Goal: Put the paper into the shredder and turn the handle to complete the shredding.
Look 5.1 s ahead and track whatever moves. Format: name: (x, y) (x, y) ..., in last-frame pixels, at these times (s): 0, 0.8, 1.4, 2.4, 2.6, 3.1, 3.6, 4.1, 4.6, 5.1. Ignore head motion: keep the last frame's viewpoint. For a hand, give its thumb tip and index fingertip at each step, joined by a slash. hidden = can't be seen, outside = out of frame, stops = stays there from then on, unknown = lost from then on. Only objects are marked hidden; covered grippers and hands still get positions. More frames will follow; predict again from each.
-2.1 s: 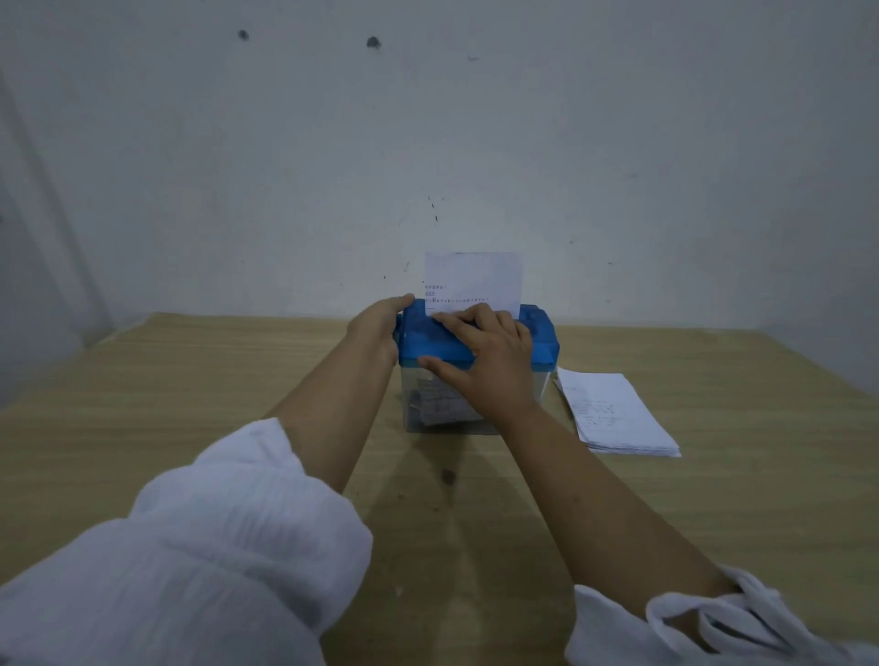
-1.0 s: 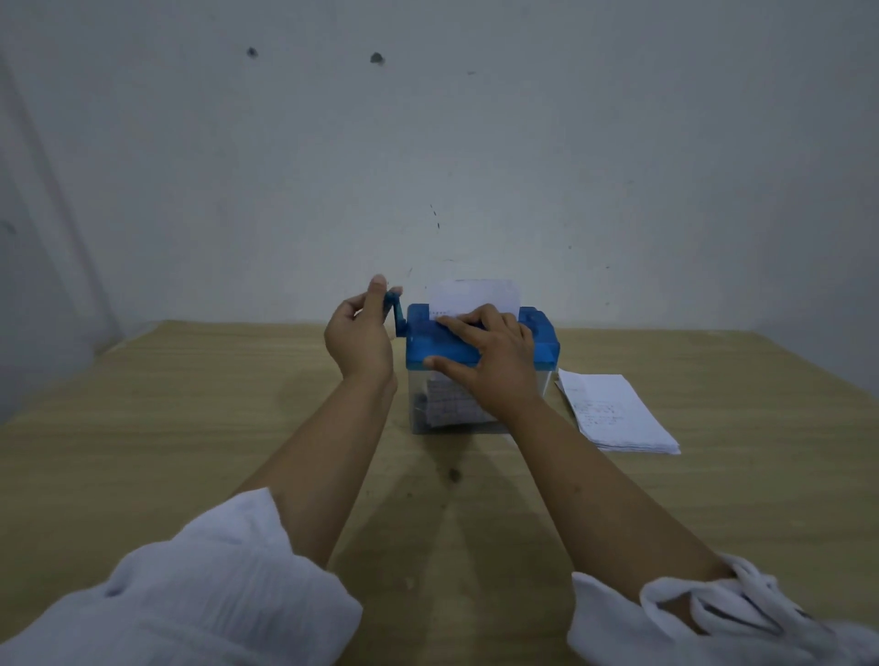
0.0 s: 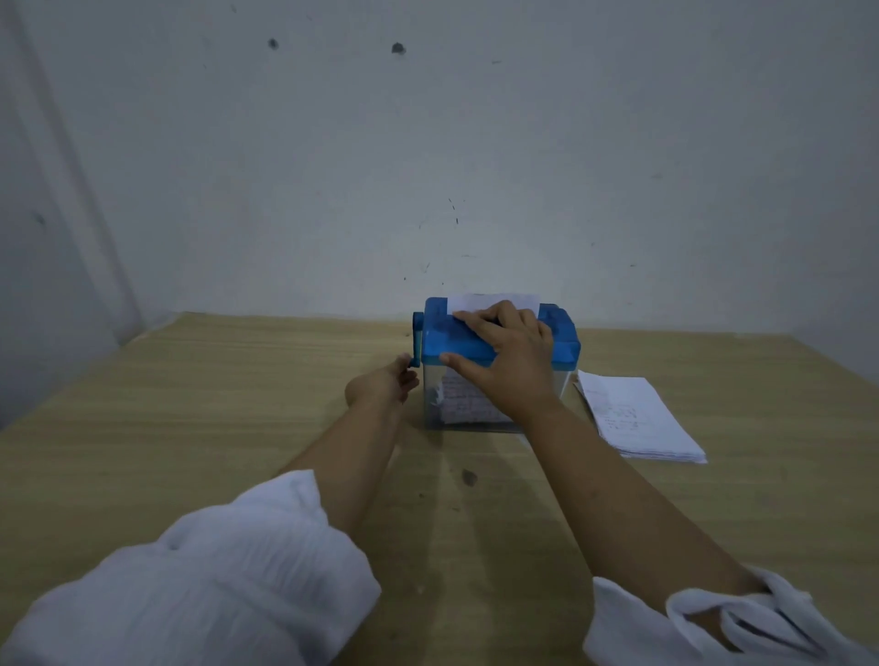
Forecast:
white printed paper sheet: (639, 416) (639, 416) (639, 416) (639, 416) (639, 416) (639, 416) (639, 416) (639, 416) (658, 411) (694, 399)
left hand: (411, 363)/(413, 370) (440, 303)/(439, 315) (435, 300)/(436, 292) (404, 324)/(402, 328) (408, 371)/(398, 368) (391, 354)/(383, 338) (574, 420)/(587, 402) (649, 472)/(630, 426) (652, 474)/(628, 421) (648, 453)/(616, 385)
right hand: (443, 351)/(457, 311) (443, 349)/(458, 310) (442, 347)/(457, 306) (444, 347)/(457, 302) (441, 350)/(454, 305) (443, 347)/(460, 304) (630, 379)/(617, 370) (658, 419)/(681, 418) (680, 413)/(682, 419) (717, 408)/(710, 408)

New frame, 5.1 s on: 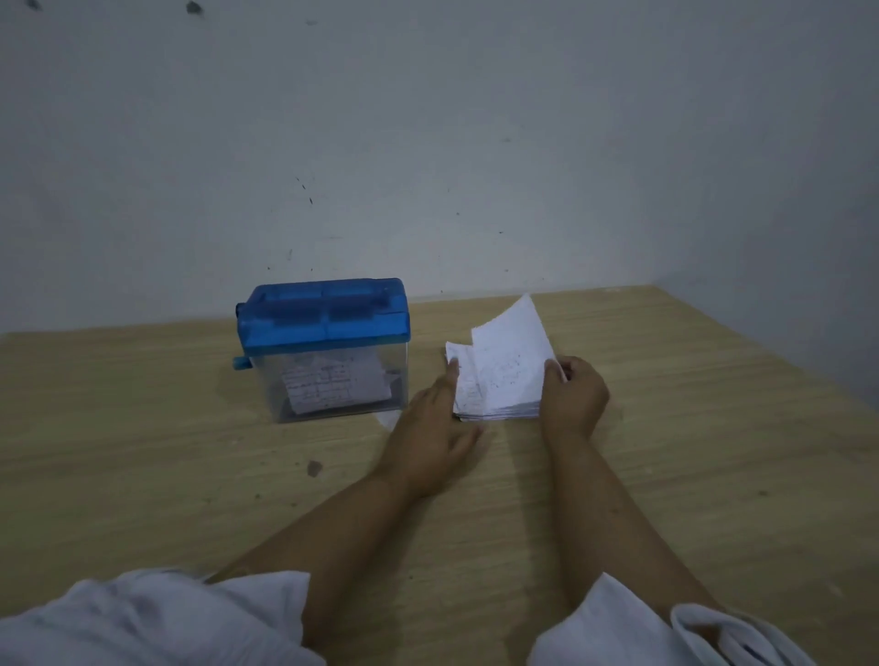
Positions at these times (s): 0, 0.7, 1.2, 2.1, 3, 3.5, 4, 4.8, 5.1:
white printed paper sheet: (514, 357) (335, 260) (278, 224) (286, 249) (275, 270) (273, 272) (274, 265) (282, 276) (278, 266)
left hand: (487, 416)/(458, 353) (309, 289)/(322, 277) (269, 257)/(277, 245) (281, 286)/(289, 276) (249, 269)/(280, 271) (224, 276)/(237, 337) (265, 296)/(260, 311) (253, 281)/(235, 269) (223, 259)/(214, 224)
right hand: (557, 362)/(555, 363) (402, 279)/(390, 268) (353, 245)/(349, 224) (359, 269)/(360, 283) (271, 318)/(297, 281) (261, 352)/(291, 289) (251, 351)/(294, 301) (263, 347)/(294, 284) (265, 346)/(283, 292)

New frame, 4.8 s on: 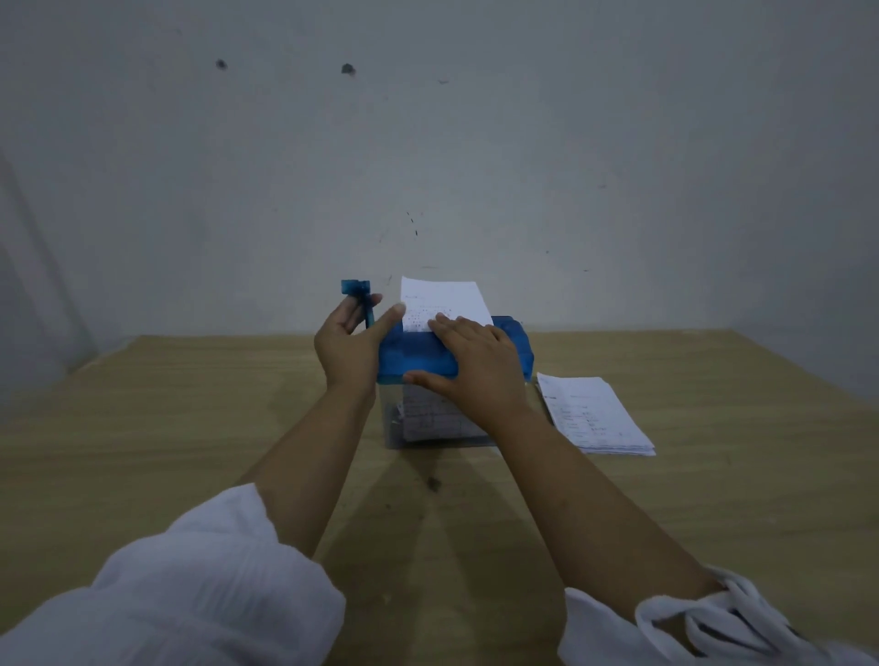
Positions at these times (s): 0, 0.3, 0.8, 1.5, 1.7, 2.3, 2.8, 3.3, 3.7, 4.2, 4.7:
white printed paper sheet: (444, 306) (445, 296) (444, 283) (445, 286) (446, 288) (447, 290) (448, 289) (448, 293) (447, 296) (449, 300) (449, 304)
left hand: (398, 307)/(377, 295) (377, 286)/(366, 254) (342, 311)/(346, 325) (367, 401)/(348, 351) (367, 397)/(348, 354) (355, 327)/(347, 363) (403, 315)/(400, 336) (397, 316)/(399, 326) (389, 314)/(378, 288) (354, 294)/(368, 303) (360, 378)/(358, 380)
right hand: (406, 368)/(429, 312) (408, 367)/(421, 318) (406, 365)/(410, 320) stops

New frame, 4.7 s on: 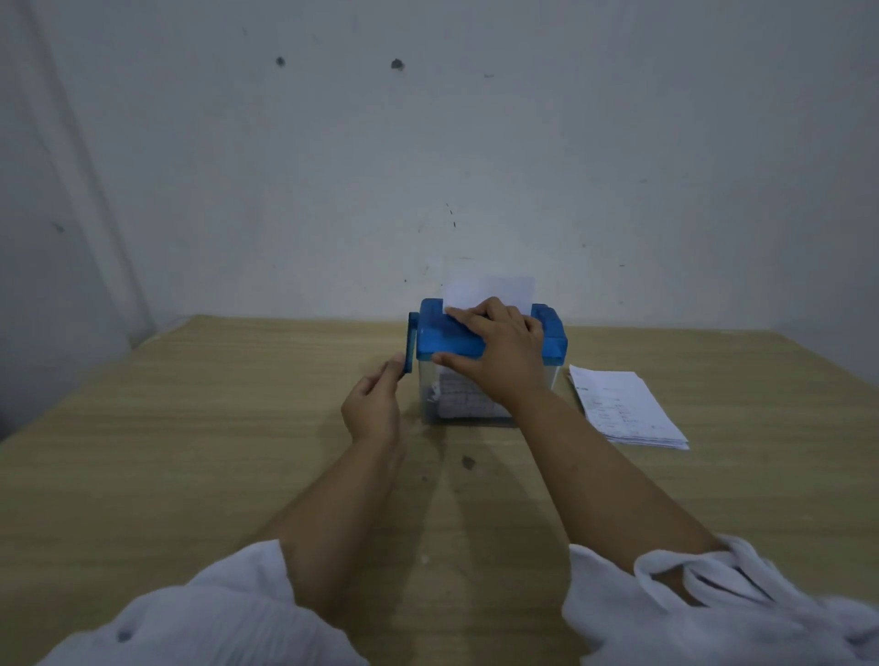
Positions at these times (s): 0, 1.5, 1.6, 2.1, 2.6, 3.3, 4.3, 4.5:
white printed paper sheet: (489, 291) (481, 300) (481, 304) (476, 308) hidden hidden hidden hidden
left hand: (402, 358)/(400, 361) (441, 298)/(429, 287) (436, 299)/(416, 279) (402, 271)/(419, 282) (405, 356)/(399, 362) (417, 298)/(420, 325) (435, 298)/(419, 282) (424, 298)/(413, 282)

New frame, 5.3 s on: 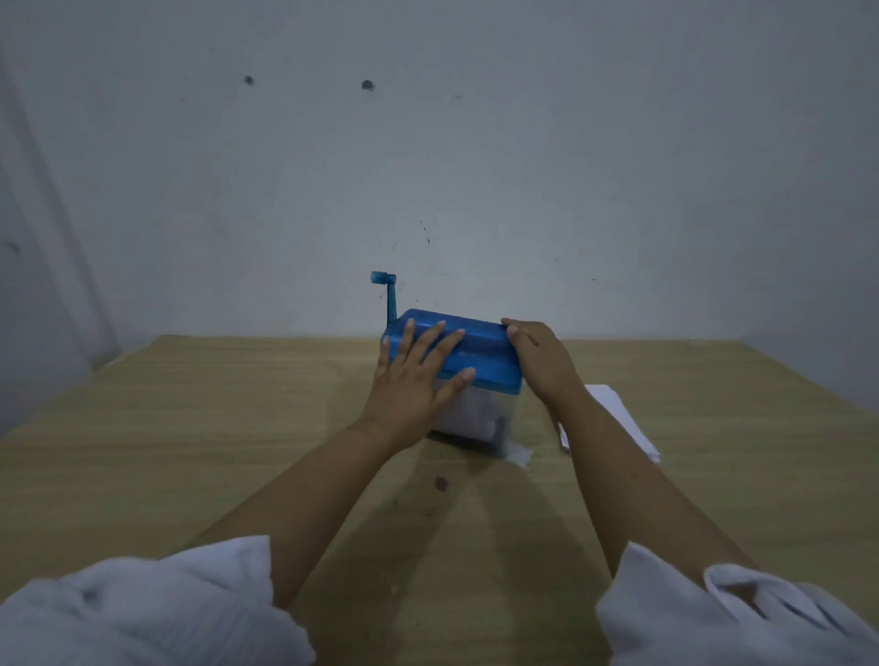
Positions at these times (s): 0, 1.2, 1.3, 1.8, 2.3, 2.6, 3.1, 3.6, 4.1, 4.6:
blue-lidded hand-crank paper shredder: (453, 380) (453, 398) (447, 388) (433, 372) stops
white paper sheet with printed table: (611, 416) (611, 416) (611, 416) (611, 416) (611, 416) (611, 416) (602, 412) (602, 411) (629, 386) (496, 315)
left hand: (466, 368)/(457, 325) (457, 377)/(450, 332) (427, 363)/(426, 320) (402, 390)/(388, 341) (582, 445)/(571, 406) (599, 463)/(586, 426) (601, 464)/(584, 421) (602, 466)/(579, 425) (579, 423)/(583, 418) (468, 338)/(474, 329)
right hand: (515, 327)/(502, 320) (472, 348)/(459, 330) (456, 352)/(450, 324) (457, 380)/(451, 328) (620, 415)/(619, 404) (605, 416)/(633, 417) (621, 414)/(631, 410) (638, 413)/(639, 398) (659, 390)/(657, 386) (546, 317)/(555, 306)

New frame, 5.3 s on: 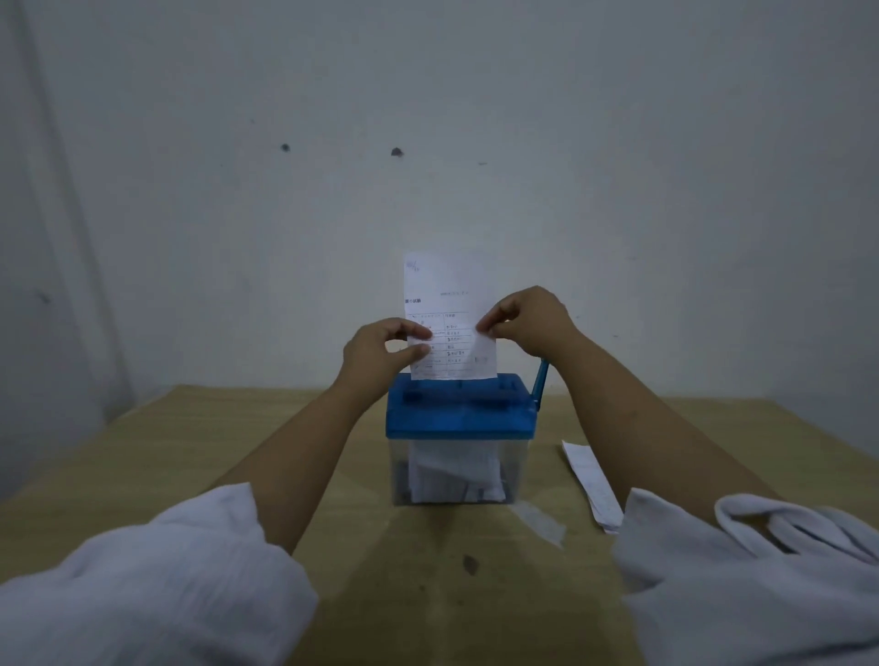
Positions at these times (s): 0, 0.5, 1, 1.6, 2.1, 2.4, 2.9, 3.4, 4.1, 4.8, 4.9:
white paper sheet with printed table: (450, 316) (463, 331) (461, 331) (457, 368) (464, 371) (462, 365) (469, 377) (472, 378) (466, 373) (473, 384) (473, 382)
left hand: (428, 345)/(430, 335) (437, 364)/(439, 352) (430, 363)/(412, 345) (503, 426)/(483, 371) (507, 425)/(489, 375) (509, 428)/(489, 375) (510, 429)/(490, 380) (513, 427)/(492, 381) stops
right hand: (482, 330)/(475, 328) (499, 351)/(490, 344) (494, 357)/(503, 329) (533, 307)/(529, 331) (539, 339)/(525, 354) (529, 403)/(530, 411) (544, 439)/(550, 463) (567, 398)/(564, 395) (535, 418)/(529, 420) (571, 400)/(565, 411) (571, 394)/(561, 394)

